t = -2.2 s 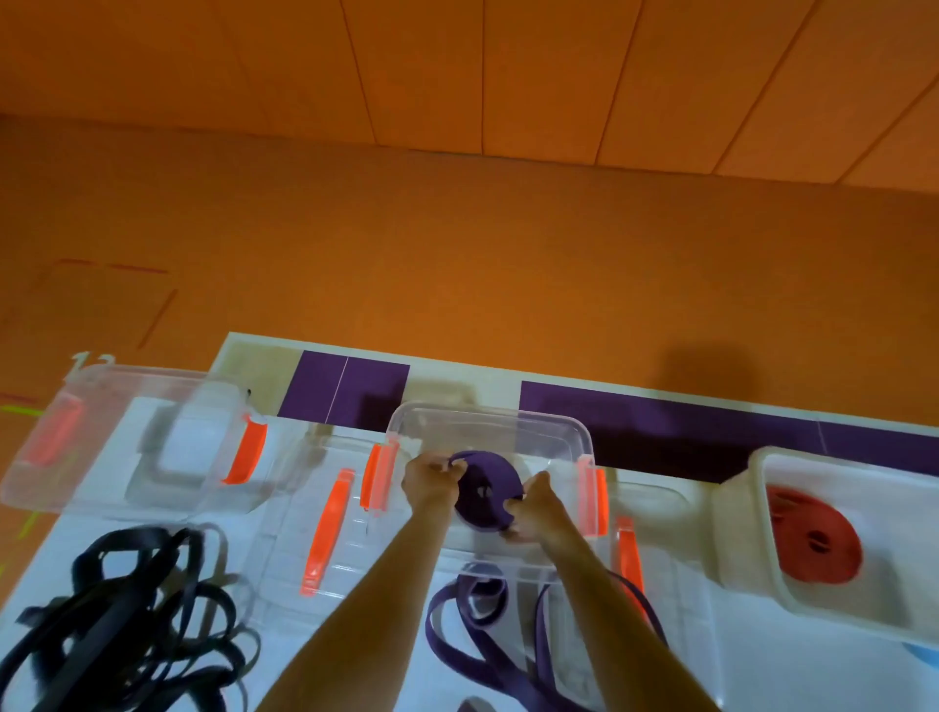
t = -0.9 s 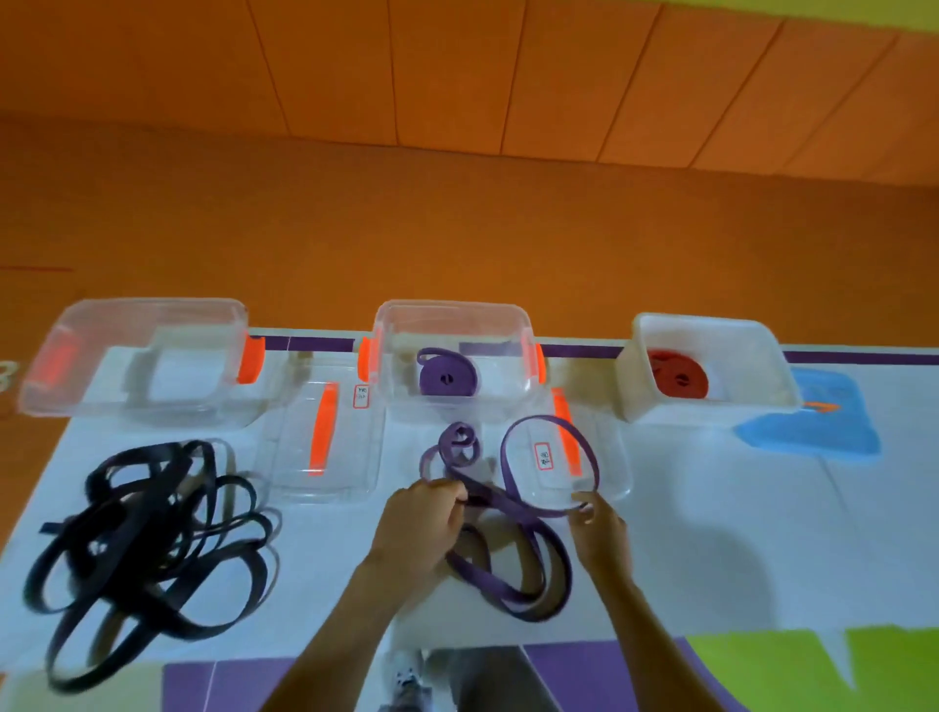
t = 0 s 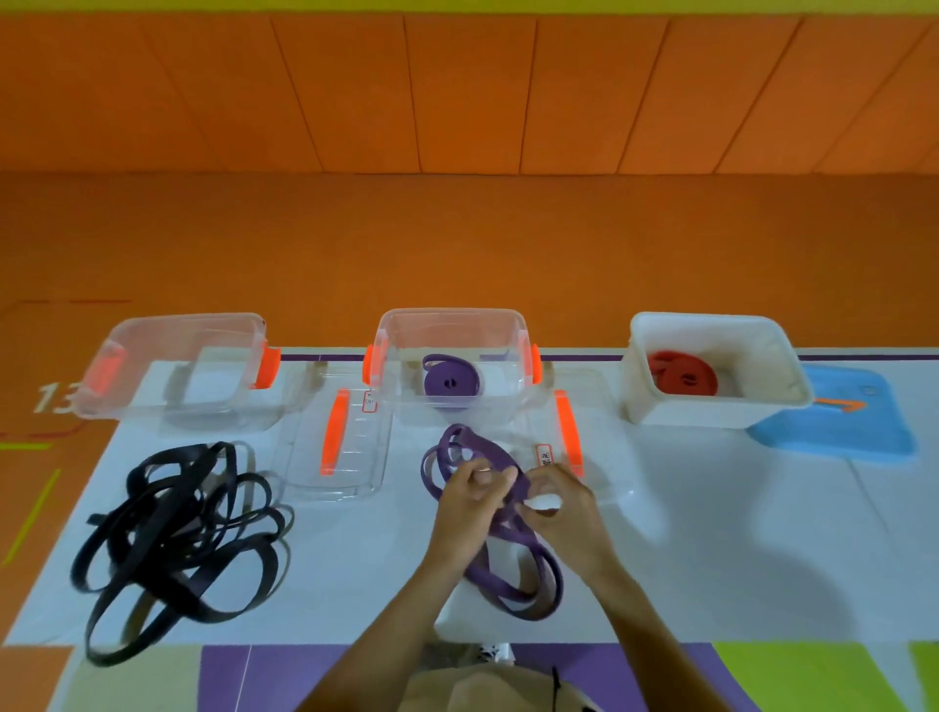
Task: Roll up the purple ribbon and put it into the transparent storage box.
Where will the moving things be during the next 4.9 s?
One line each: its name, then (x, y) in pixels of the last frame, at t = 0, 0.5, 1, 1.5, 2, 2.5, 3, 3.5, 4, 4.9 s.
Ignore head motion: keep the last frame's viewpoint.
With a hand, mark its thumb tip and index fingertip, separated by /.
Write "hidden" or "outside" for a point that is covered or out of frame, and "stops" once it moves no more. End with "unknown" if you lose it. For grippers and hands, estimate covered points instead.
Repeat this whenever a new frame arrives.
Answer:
purple ribbon: (499, 514) (496, 518) (486, 514) (496, 504) (512, 496) (527, 485) (513, 478) (502, 472) (492, 471) (473, 423)
left hand: (510, 471)/(504, 470) (487, 483)/(486, 480) (479, 469)/(467, 457) (493, 449)/(484, 424) (526, 446)/(522, 425) (530, 444)/(531, 416) (524, 427)/(514, 402) (511, 419)/(515, 394) (500, 417)/(515, 386) (481, 427)/(483, 398)
right hand: (517, 506)/(520, 486) (498, 465)/(489, 441) (485, 444)/(495, 435) (512, 429)/(500, 423) (538, 421)/(532, 420) (546, 420)/(533, 422) (532, 409)/(531, 400) (515, 422)/(515, 401) (509, 434)/(510, 414) (485, 441)/(496, 413)

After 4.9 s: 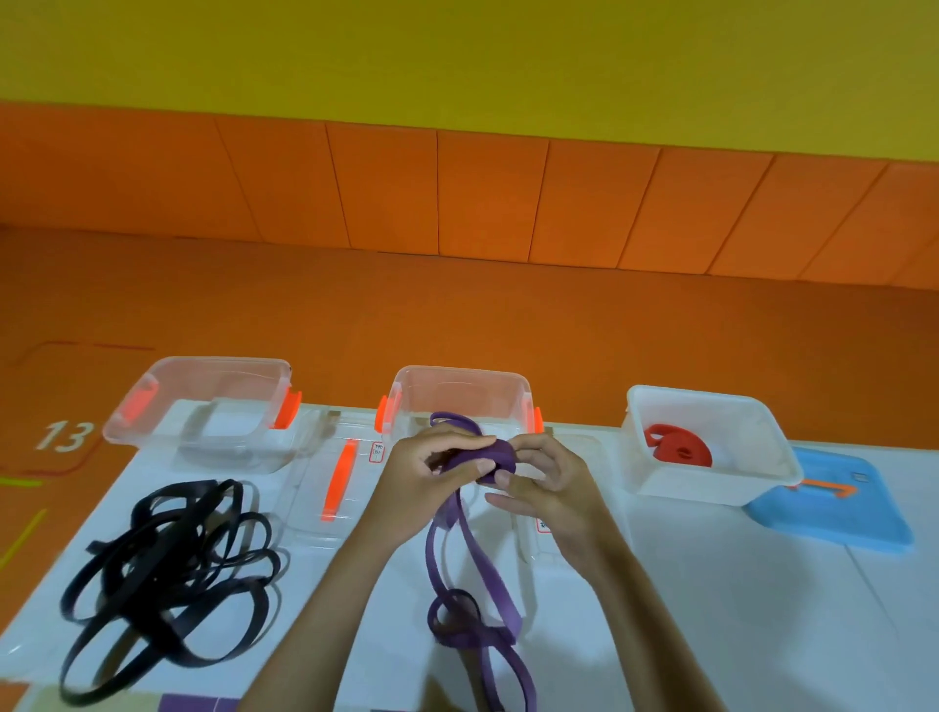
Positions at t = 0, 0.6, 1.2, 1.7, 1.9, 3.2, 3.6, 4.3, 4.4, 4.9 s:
purple ribbon: (478, 470) (467, 466) (481, 453) (474, 465) (485, 459) (488, 463) (491, 456) (490, 457) (495, 443) (481, 453)
left hand: (489, 460)/(493, 434) (479, 467)/(485, 431) (487, 457)/(487, 414) (477, 465)/(484, 433) (493, 462)/(488, 425) (486, 474)/(480, 440) (487, 471)/(482, 436) (491, 461)/(492, 426) (483, 455)/(481, 420) (474, 453)/(476, 427)
right hand: (492, 474)/(503, 451) (487, 477)/(493, 452) (497, 456)/(503, 437) (479, 482)/(488, 460) (490, 469)/(498, 445) (508, 468)/(513, 449) (512, 462)/(518, 443) (503, 458)/(508, 435) (515, 449)/(520, 430) (497, 464)/(501, 441)

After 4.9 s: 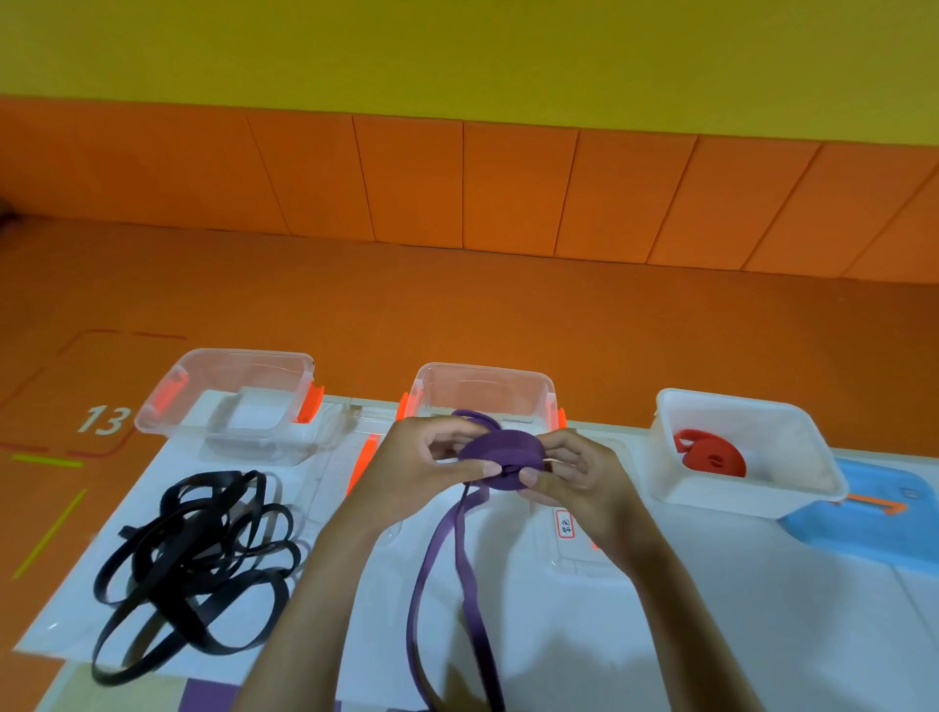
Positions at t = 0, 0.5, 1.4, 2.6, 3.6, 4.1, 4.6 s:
purple ribbon: (503, 460) (497, 475) (517, 424) (524, 444) (522, 439) (515, 428) (501, 442)
left hand: (496, 460)/(499, 432) (492, 474)/(501, 449) (502, 423)/(503, 389) (520, 451)/(515, 401) (514, 437)/(517, 409) (507, 436)/(505, 411) (490, 449)/(495, 425)
right hand: (520, 472)/(524, 447) (508, 487)/(507, 450) (531, 442)/(534, 413) (557, 447)/(556, 419) (527, 454)/(540, 420) (535, 433)/(545, 409) (521, 458)/(531, 418)

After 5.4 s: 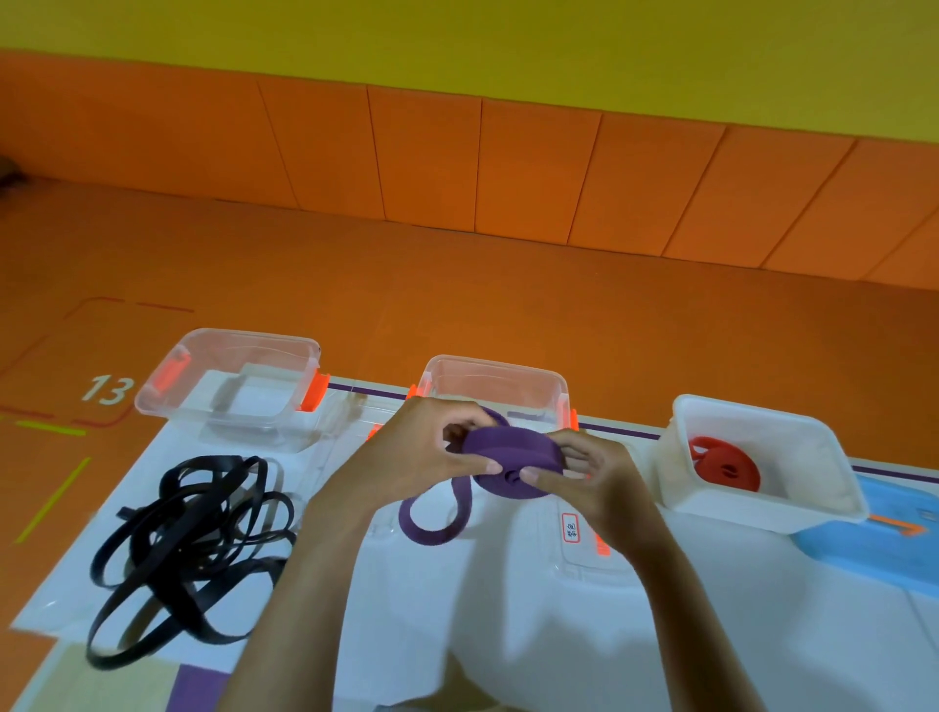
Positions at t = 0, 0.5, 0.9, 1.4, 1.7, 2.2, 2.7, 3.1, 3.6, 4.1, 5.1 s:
purple ribbon: (512, 461) (515, 453) (527, 462) (524, 476) (532, 477) (532, 484) (544, 464) (549, 478) (563, 484) (546, 509) (565, 497)
left hand: (498, 463)/(504, 438) (504, 453)/(502, 413) (517, 466)/(518, 433) (508, 474)/(508, 444) (517, 471)/(516, 435) (517, 478)/(514, 424) (419, 457)/(410, 447) (421, 481)/(440, 476) (438, 475)/(436, 446) (518, 500)/(523, 479) (533, 485)/(540, 452)
right hand: (524, 475)/(528, 439) (543, 453)/(539, 423) (532, 452)/(536, 420) (548, 484)/(548, 453) (551, 490)/(557, 460) (544, 476)/(549, 445) (569, 460)/(579, 434) (576, 471)/(587, 446) (596, 480)/(602, 446) (555, 507)/(563, 475) (583, 513)/(592, 466)

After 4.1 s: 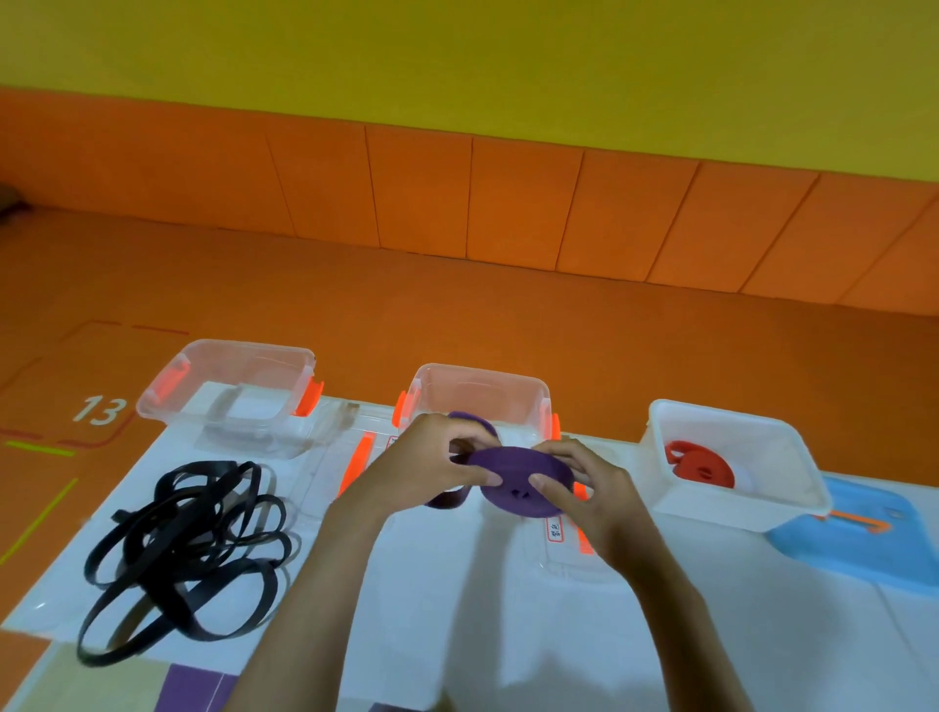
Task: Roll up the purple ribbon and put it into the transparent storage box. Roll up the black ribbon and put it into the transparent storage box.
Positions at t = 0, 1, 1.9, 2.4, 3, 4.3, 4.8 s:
purple ribbon: (521, 482) (538, 470) (520, 476) (504, 474) (457, 436) (474, 436) (471, 433)
left hand: (497, 476)/(501, 457) (510, 461)/(516, 431) (502, 447)/(506, 421) (466, 443)/(466, 425) (434, 420)/(426, 399) (454, 422)/(451, 412) (436, 402)/(444, 396)
right hand: (530, 482)/(537, 452) (555, 486)/(563, 444) (539, 472)/(551, 434) (524, 478)/(543, 449) (473, 444)/(494, 425) (488, 440)/(495, 442) (484, 411)/(486, 403)

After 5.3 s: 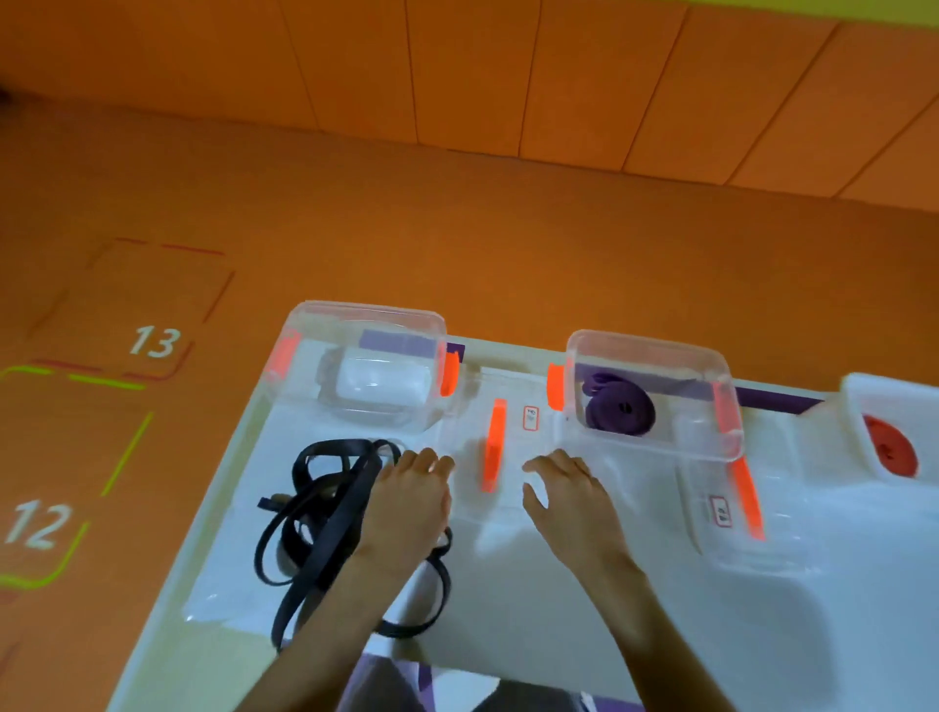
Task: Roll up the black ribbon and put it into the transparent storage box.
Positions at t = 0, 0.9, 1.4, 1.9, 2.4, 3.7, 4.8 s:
black ribbon: (335, 521) (354, 526) (345, 522) (340, 529) (312, 526) (293, 539) (286, 511)
left hand: (438, 478)/(446, 463) (295, 535)/(293, 503) (314, 529)/(303, 478) (315, 491)/(309, 449) (264, 481)/(247, 438) (257, 479)/(236, 453) (233, 452)/(240, 418)
right hand: (528, 479)/(524, 461) (437, 570)/(441, 554) (327, 493)/(336, 488) (310, 491)/(325, 455) (303, 427)/(321, 410) (250, 449)/(272, 443) (246, 454)/(264, 426)

